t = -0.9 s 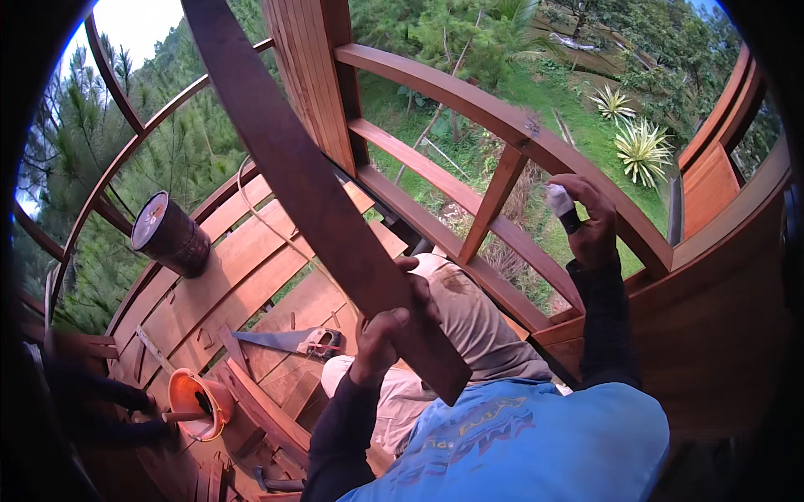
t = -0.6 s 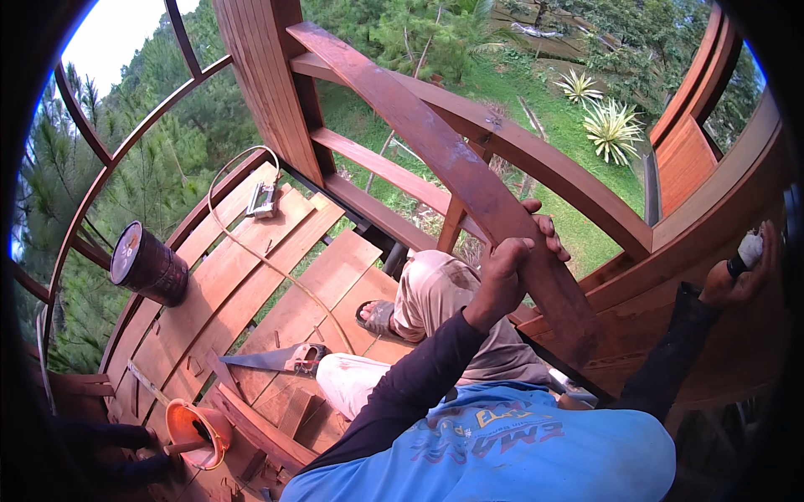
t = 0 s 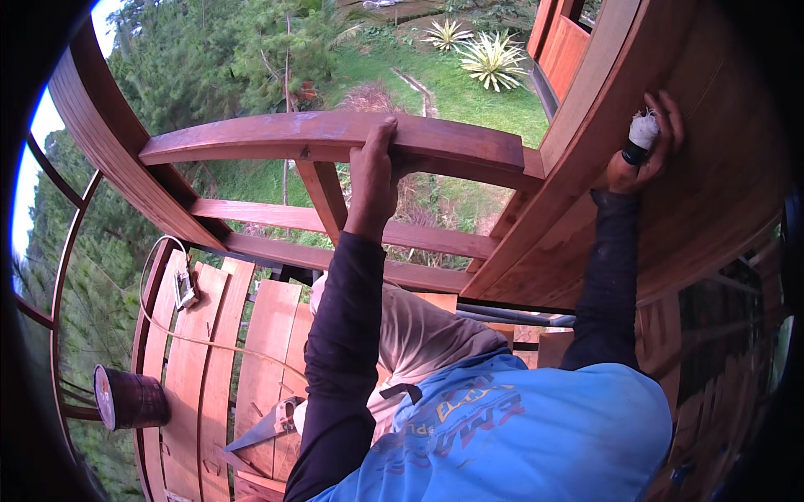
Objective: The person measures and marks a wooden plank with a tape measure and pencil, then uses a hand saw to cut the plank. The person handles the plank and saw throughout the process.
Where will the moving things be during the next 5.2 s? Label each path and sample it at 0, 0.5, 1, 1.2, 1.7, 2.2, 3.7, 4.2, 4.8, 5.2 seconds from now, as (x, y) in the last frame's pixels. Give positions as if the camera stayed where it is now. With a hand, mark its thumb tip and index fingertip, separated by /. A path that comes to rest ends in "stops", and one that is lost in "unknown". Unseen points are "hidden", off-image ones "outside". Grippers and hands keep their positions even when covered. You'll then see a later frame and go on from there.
long dark reddish wooden plank: (345, 131) (279, 149) (292, 135) (300, 133) (329, 132) (295, 130) (304, 139) (183, 81) (125, 446) outside
left hand: (402, 138)/(399, 122) (385, 135)/(400, 156) (378, 125)/(389, 144) (381, 134)/(388, 155) (388, 149)/(361, 123) (394, 158)/(362, 116) (452, 177)/(401, 128) (395, 117)/(312, 25) unknown
right hand: (652, 133)/(653, 97) (650, 128)/(651, 95) (649, 125)/(652, 101) (650, 122)/(653, 100) (647, 119)/(652, 100) (645, 117)/(651, 98) (648, 120)/(656, 100) (582, 77)/(588, 57) (523, 57)/(526, 43) (480, 40)/(480, 28)

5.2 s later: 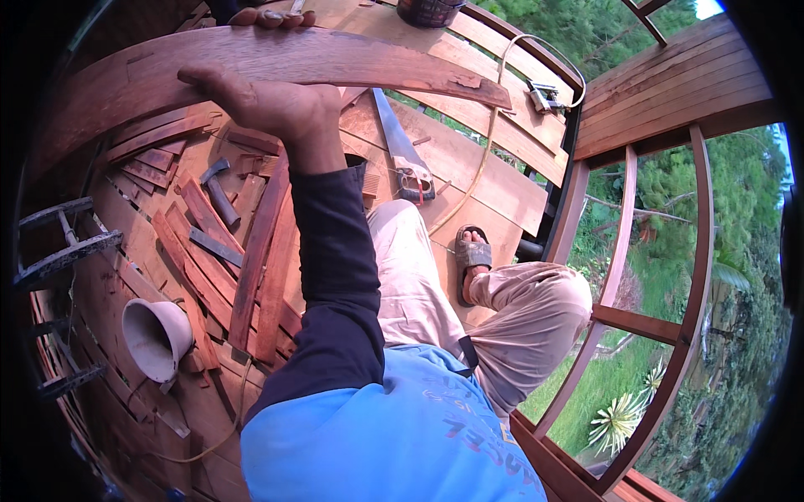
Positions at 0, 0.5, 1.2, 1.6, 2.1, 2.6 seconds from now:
long dark reddish wooden plank: (258, 56) (187, 193) (250, 235) (268, 216) stops
long light orange wooden plank: (279, 251) (279, 251) (279, 251) (279, 251) (295, 215) (303, 214)
left hand: (174, 107)/(245, 24) (121, 290)/(125, 239) (250, 280)/(241, 282) (287, 266)/(257, 231) (257, 249)/(238, 237) (281, 254)/(263, 243)
right hand: (691, 469)/(695, 468) (684, 204)/(690, 190) (381, 204)/(368, 197) (395, 220)/(377, 215) (399, 219)/(386, 213) (399, 221)/(388, 215)

